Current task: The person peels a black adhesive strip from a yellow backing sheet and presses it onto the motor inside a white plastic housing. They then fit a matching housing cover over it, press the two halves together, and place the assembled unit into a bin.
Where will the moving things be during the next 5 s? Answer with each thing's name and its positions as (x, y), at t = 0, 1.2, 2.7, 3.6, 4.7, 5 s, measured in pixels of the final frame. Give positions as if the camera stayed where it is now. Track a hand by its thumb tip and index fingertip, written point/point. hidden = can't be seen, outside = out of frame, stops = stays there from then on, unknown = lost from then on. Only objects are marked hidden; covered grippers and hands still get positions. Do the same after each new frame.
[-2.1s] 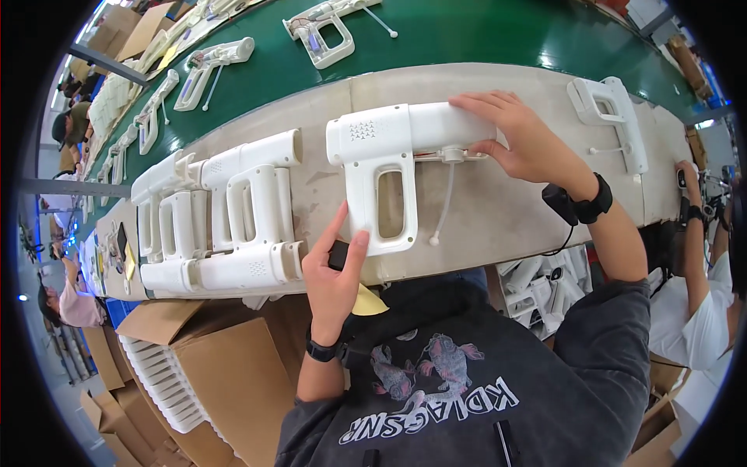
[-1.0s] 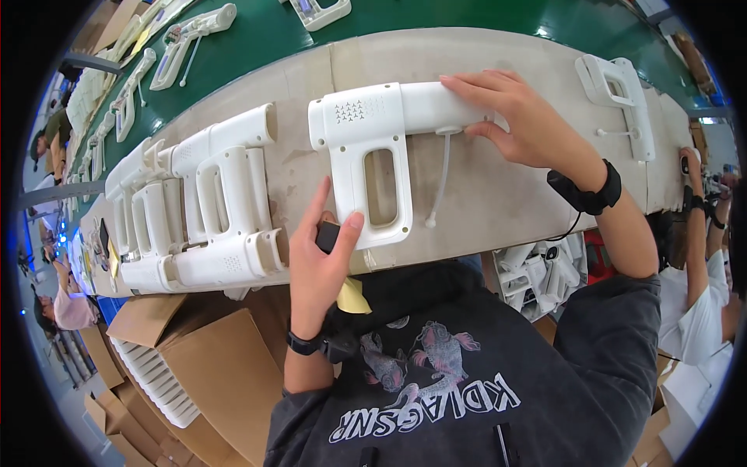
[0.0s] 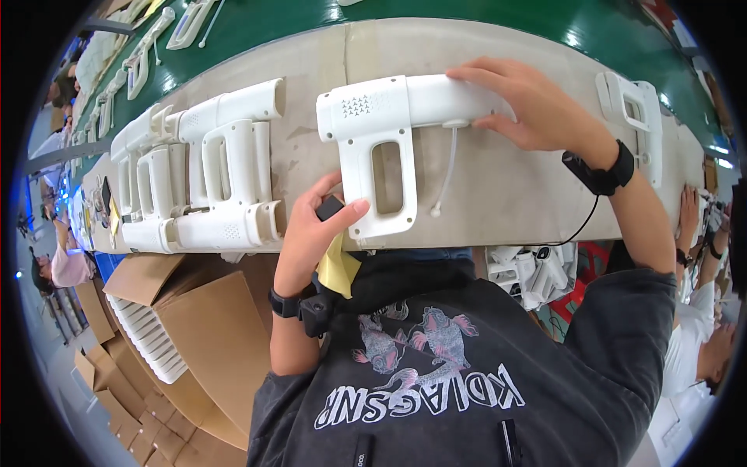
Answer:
white plastic housing cover: (385, 119) (385, 305) (391, 306) (419, 315) (435, 334) (442, 328)
white housing with motor and tube: (434, 124) (374, 277) (411, 272) (414, 296) (407, 341) (432, 319)
yellow backing sheet: (337, 269) (300, 281) (321, 285) (336, 292) (347, 295) (379, 278)
left hand: (365, 201)/(354, 176) (342, 300)/(355, 286) (405, 311)/(390, 280) (423, 339)/(421, 303) (432, 323)/(445, 299) (418, 254)/(460, 295)
right hand: (491, 118)/(453, 75) (433, 299)/(427, 244) (388, 303)/(376, 267) (402, 315)/(394, 280) (412, 317)/(417, 285) (435, 271)/(433, 266)

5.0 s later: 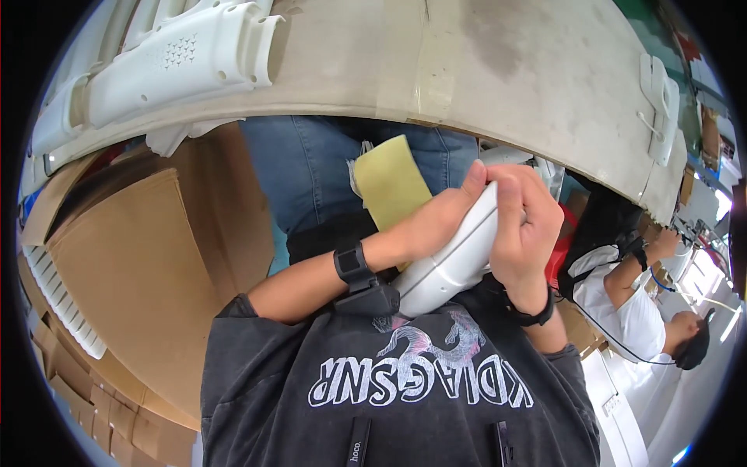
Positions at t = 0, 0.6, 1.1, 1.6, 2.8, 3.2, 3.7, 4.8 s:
white plastic housing cover: (461, 263) (477, 276) (547, 213) (597, 177) (679, 142) stops
white housing with motor and tube: (444, 251) (433, 300) (527, 190) (585, 141) (674, 143) stops
yellow backing sheet: (392, 183) (391, 189) (457, 165) (563, 188) (433, 126) (409, 187) (381, 203) (360, 229)
black adhesive strip: hidden hidden hidden hidden hidden hidden (321, 135) outside
left hand: (469, 152)/(499, 220) (490, 179)/(492, 223) (572, 238)/(558, 189) (628, 205)/(610, 174) (426, 4)/(435, 19) (406, 103)/(408, 63) (357, 190)/(358, 57) (354, 206)/(400, 61)
right hand: (509, 175)/(489, 172) (542, 182)/(507, 187) (656, 135)/(628, 151) (663, 150)/(645, 133) (670, 119)/(673, 126) outside (501, 15)/(519, 4) outside

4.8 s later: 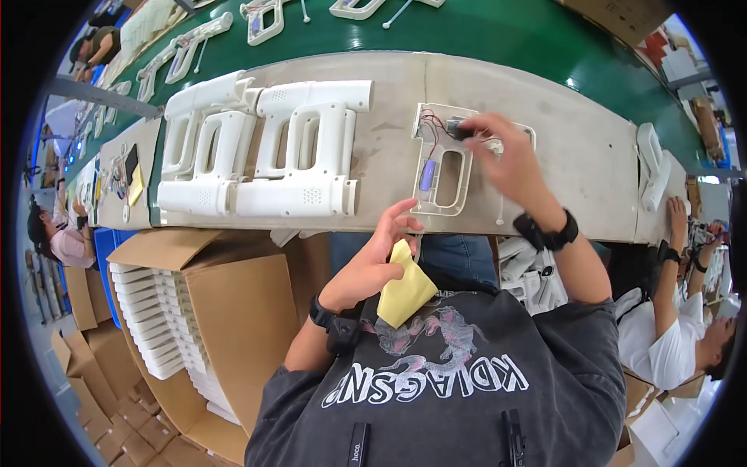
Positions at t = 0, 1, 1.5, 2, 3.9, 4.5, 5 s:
white plastic housing cover: (301, 183) (301, 183) (301, 183) (301, 183) (442, 213) (451, 134) (449, 134)
yellow backing sheet: (404, 290) (441, 279) (436, 261) (427, 262) (354, 263) (378, 206) (392, 202)
black adhesive strip: hidden hidden (447, 237) (441, 179) hidden hidden hidden
black adhesive strip: hidden hidden (421, 243) (403, 257) hidden hidden hidden
left hand: (400, 278)/(418, 201) (423, 276)/(434, 238) (439, 254)/(433, 241) (417, 271)/(415, 265) (437, 223)/(439, 218) (373, 129)/(373, 132) (421, 116)/(403, 135)
right hand: (467, 150)/(462, 134) (446, 280)/(448, 263) (473, 246)/(476, 214) (455, 186)/(442, 168) (523, 213)/(504, 163) (522, 153)/(518, 112) (517, 156)/(512, 118)

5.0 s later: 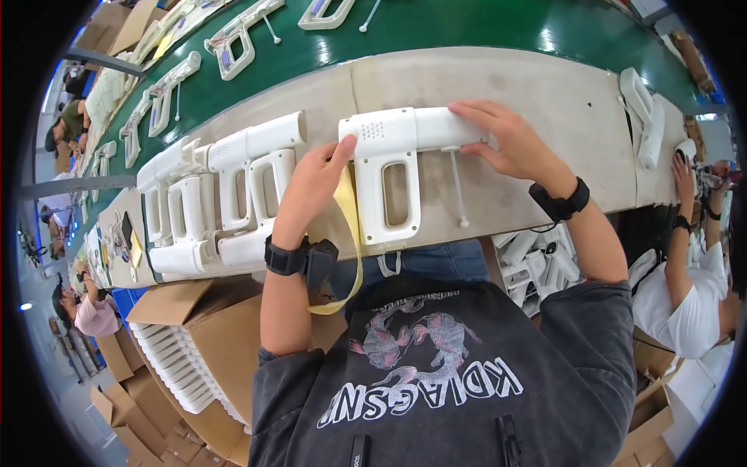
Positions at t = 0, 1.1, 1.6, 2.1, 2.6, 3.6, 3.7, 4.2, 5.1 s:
white housing with motor and tube: (441, 149) (438, 147) (438, 143) (438, 142) (438, 143) (442, 146) (452, 144) (531, 177) (628, 117)
white plastic housing cover: (391, 142) (391, 141) (390, 141) (387, 142) (389, 141) (393, 144) (398, 144) (490, 155) (633, 112)
yellow backing sheet: (348, 228) (347, 237) (352, 237) (355, 243) (357, 246) (350, 234) (353, 228) (392, 226) (384, 244)
left hand: (352, 136)/(349, 155) (349, 142)/(341, 148) (345, 144)/(340, 153) (340, 141)/(337, 156) (347, 142)/(343, 152) (347, 141)/(355, 143) (347, 146)/(357, 144) (409, 161)/(411, 148) (368, 199)/(380, 180)
right hand: (472, 145)/(453, 107) (475, 138)/(450, 99) (474, 136)/(447, 98) (473, 136)/(445, 97) (472, 134)/(442, 99) (464, 126)/(458, 100) (475, 112)/(464, 94) (559, 157)/(542, 160) (560, 62)/(559, 54)

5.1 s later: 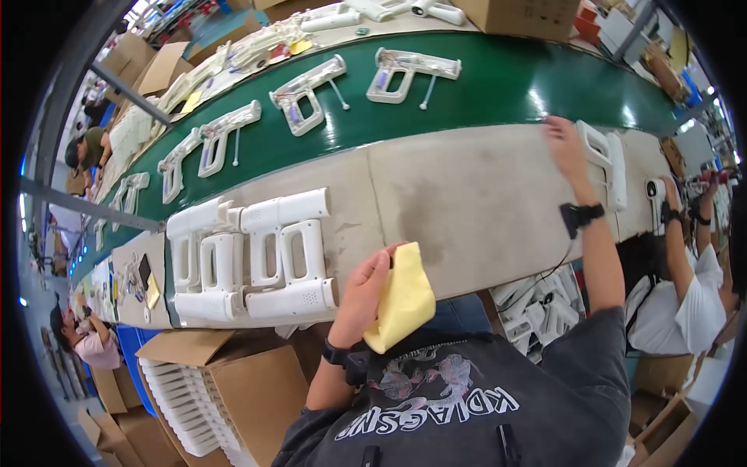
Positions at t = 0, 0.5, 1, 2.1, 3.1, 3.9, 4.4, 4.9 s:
white housing with motor and tube: (406, 70) (420, 68) (407, 193) (404, 219) (421, 214) (413, 218) (401, 223) (401, 223)
yellow backing sheet: (403, 298) (402, 320) (393, 306) (402, 319) (400, 245) (394, 253) (352, 337) (511, 301)
black adhesive strip: hidden (385, 300) (368, 289) (443, 209) (487, 181) (487, 178) (408, 208) (409, 209)
left hand: (390, 260)/(399, 244) (390, 307)/(395, 298) (375, 293)/(378, 293) (383, 311)/(393, 300) (407, 211)/(406, 198) (397, 217)/(397, 204) (332, 282)/(346, 282) (486, 263)/(484, 234)
right hand: (545, 129)/(544, 120) (411, 97)/(416, 91) (428, 262)/(429, 255) (447, 219)/(442, 202) (484, 190)/(485, 178) (484, 189)/(485, 177) (410, 218)/(404, 202) (493, 323)/(489, 319)

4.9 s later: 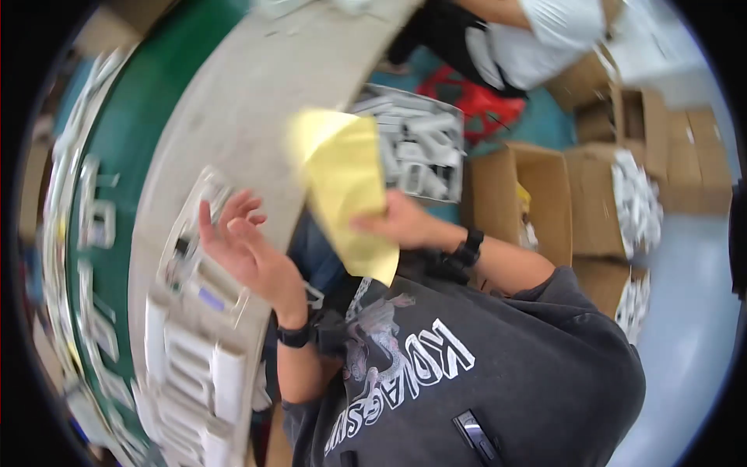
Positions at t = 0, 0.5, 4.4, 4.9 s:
yellow backing sheet: (347, 187) (529, 195) hidden hidden
left hand: (232, 219)/(216, 198) (284, 235)/(284, 223) (333, 200)/(291, 147) (341, 185)/(305, 137)
right hand: (353, 222)/(350, 222) (532, 201)/(531, 205) unknown

